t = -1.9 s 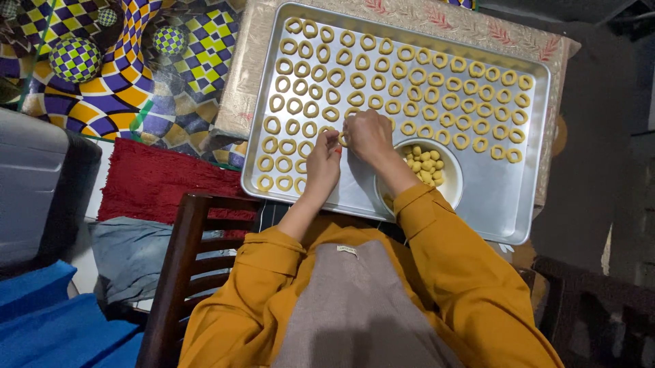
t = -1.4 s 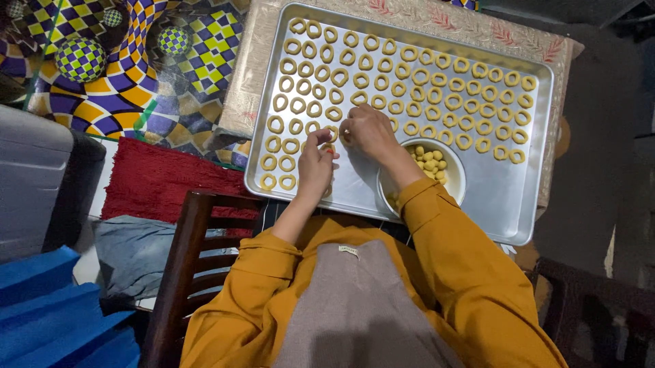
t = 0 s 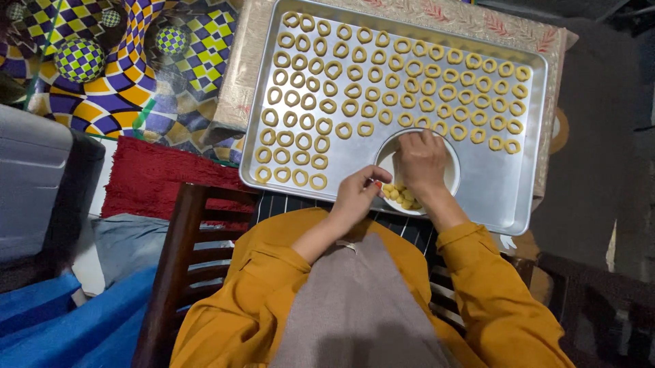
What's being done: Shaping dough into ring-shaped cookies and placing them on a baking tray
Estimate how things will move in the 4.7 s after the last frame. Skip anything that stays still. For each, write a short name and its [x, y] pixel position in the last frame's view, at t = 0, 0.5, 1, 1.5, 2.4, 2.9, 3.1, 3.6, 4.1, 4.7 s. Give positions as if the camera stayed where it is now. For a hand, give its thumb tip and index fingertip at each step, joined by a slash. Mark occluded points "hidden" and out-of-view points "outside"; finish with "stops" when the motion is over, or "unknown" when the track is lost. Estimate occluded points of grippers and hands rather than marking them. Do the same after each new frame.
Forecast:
yellow dough piece: hidden [407, 164] [377, 169] [378, 158] [369, 176] [372, 180] [374, 181] [377, 185] hidden hidden
left hand: [376, 186]/[390, 178] [406, 168]/[405, 150] [349, 127]/[383, 115] [352, 133]/[398, 116] [330, 144]/[380, 133] [328, 143]/[383, 133] [326, 141]/[383, 130] [327, 145]/[391, 139] [325, 140]/[377, 132] [331, 146]/[386, 139]
right hand: [405, 147]/[404, 145] [408, 160]/[413, 148] [369, 199]/[369, 172] [360, 210]/[384, 148] [355, 220]/[368, 159] [345, 245]/[346, 176] [350, 251]/[348, 177] [366, 210]/[383, 149] [345, 258]/[340, 185] [351, 236]/[356, 168]

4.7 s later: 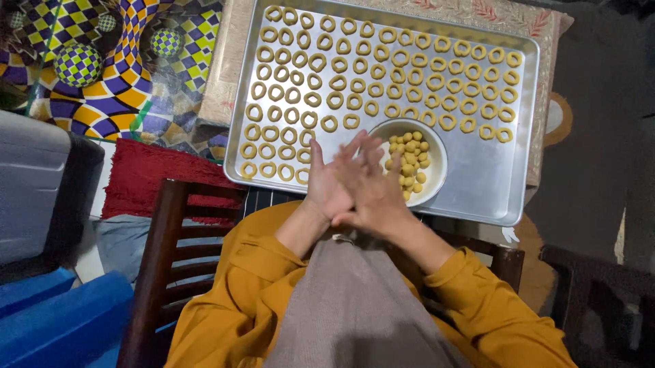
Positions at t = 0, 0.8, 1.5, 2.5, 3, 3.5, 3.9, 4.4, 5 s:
yellow dough piece: hidden hidden hidden [349, 181] [350, 179] [351, 176] [367, 168] [364, 164] [334, 158]
left hand: [308, 139]/[363, 130] [305, 133]/[364, 123] [305, 136]/[365, 126] [309, 136]/[367, 129] [304, 136]/[363, 126] [317, 138]/[371, 131] [365, 152]/[368, 144] [347, 157]/[342, 150] [332, 157]/[329, 150]
right hand: [329, 229]/[334, 160] [327, 244]/[326, 166] [327, 238]/[328, 158] [341, 213]/[350, 144] [328, 242]/[327, 165] [344, 187]/[353, 171] [370, 160]/[366, 155] [370, 166]/[372, 156] [341, 151]/[339, 143]

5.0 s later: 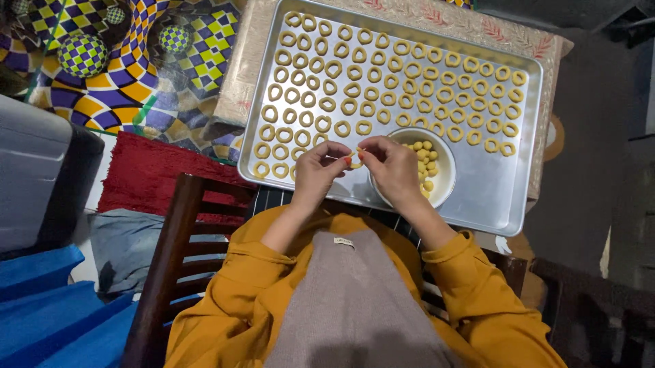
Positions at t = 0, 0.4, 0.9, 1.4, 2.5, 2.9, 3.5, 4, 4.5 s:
yellow dough piece: [354, 160] [342, 153] [337, 151] [338, 150] [344, 149] stops
yellow dough piece: hidden hidden hidden hidden [376, 177] [383, 177] [397, 178] hidden hidden
left hand: [351, 159]/[349, 153] [340, 149]/[341, 140] [328, 153]/[331, 140] [330, 162]/[335, 152] [361, 143]/[373, 127] [322, 123]/[366, 105] [344, 137]/[421, 138] [330, 130]/[392, 121] [327, 134]/[384, 127]
right hand: [360, 154]/[359, 146] [343, 143]/[343, 140] [343, 141]/[344, 142] [340, 142]/[342, 144] [376, 175]/[378, 167] [348, 247]/[357, 168] [385, 198]/[407, 137] [345, 250]/[352, 178] [349, 242]/[349, 175]

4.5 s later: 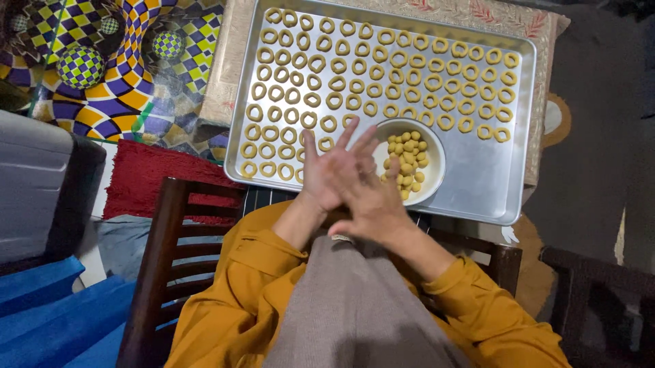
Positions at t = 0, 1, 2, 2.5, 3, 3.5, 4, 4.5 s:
yellow dough piece: hidden hidden hidden [342, 181] [349, 179] [357, 178] [364, 177] [356, 178]
left hand: [301, 130]/[358, 119] [305, 133]/[368, 127] [298, 129]/[359, 121] [299, 135]/[362, 127] [299, 130]/[359, 122] [309, 136]/[370, 128] [318, 136]/[380, 136] [345, 163]/[374, 141]
right hand: [328, 238]/[324, 170] [320, 235]/[332, 166] [328, 251]/[317, 174] [335, 224]/[336, 158] [326, 242]/[320, 169] [329, 224]/[330, 161] [347, 182]/[356, 150] [360, 174]/[356, 164]

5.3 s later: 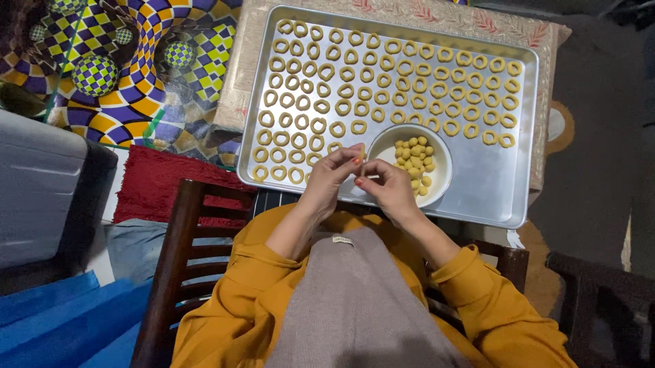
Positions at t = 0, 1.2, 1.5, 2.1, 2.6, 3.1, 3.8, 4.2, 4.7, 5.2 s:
yellow dough piece: [362, 159] [330, 150] [328, 153] [330, 163] stops
left hand: [362, 159]/[363, 153] [323, 149]/[321, 143] [323, 151]/[323, 144] [318, 163]/[322, 156] [315, 164]/[317, 158] [309, 158]/[315, 151] [314, 149]/[319, 140] [325, 169]/[333, 166] [328, 166]/[335, 169] [332, 161]/[337, 166]
right hand: [354, 178]/[358, 168] [333, 145]/[332, 137] [327, 147]/[327, 142] [334, 156]/[336, 160] [337, 157]/[339, 158] [384, 150]/[384, 146] [386, 188]/[386, 186] [394, 180]/[392, 174] [394, 176]/[388, 166] [393, 172]/[390, 163]

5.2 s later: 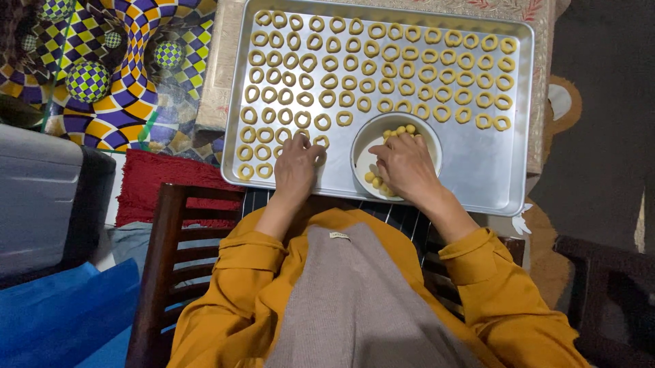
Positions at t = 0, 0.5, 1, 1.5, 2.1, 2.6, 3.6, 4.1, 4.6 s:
yellow dough ball: hidden hidden hidden [382, 149] [339, 164] [306, 163] [239, 177] [236, 178] [242, 180]
left hand: [314, 156]/[320, 161] [315, 159]/[318, 158] [315, 163]/[314, 166] [324, 160]/[321, 151] [303, 124]/[340, 108] [295, 131]/[314, 123] [228, 149]/[241, 139] [227, 151]/[239, 141] [234, 151]/[245, 143]
right hand: [379, 164]/[374, 155] [379, 164]/[374, 154] [379, 161]/[375, 153] [376, 156]/[379, 138] [325, 220]/[335, 147] [332, 195]/[339, 143] [314, 167]/[321, 165] [322, 156]/[326, 154] [315, 154]/[323, 151]

